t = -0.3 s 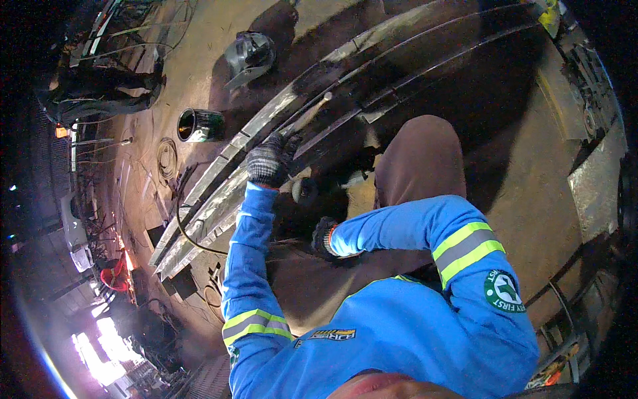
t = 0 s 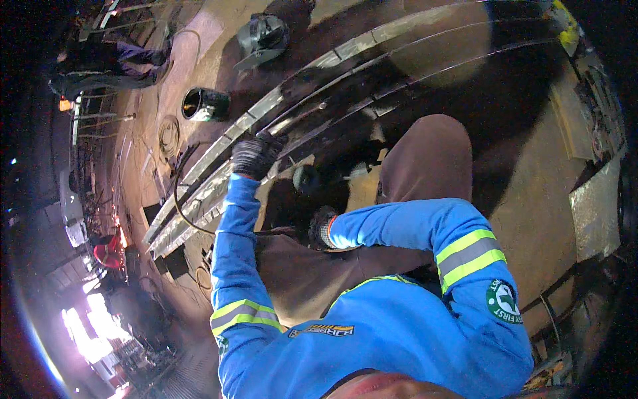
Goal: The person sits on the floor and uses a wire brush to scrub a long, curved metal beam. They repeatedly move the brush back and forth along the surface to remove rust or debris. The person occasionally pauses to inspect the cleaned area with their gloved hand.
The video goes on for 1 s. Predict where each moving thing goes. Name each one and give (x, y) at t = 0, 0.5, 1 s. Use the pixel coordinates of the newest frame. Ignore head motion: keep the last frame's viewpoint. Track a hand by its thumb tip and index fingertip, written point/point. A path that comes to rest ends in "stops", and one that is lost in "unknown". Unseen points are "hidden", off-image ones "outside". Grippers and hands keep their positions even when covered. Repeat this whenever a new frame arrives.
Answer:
wire brush with wooden handle: (292, 120) (268, 145) (269, 146)
left hand: (281, 145)/(268, 142) (268, 163)/(257, 158) (267, 163)/(256, 159)

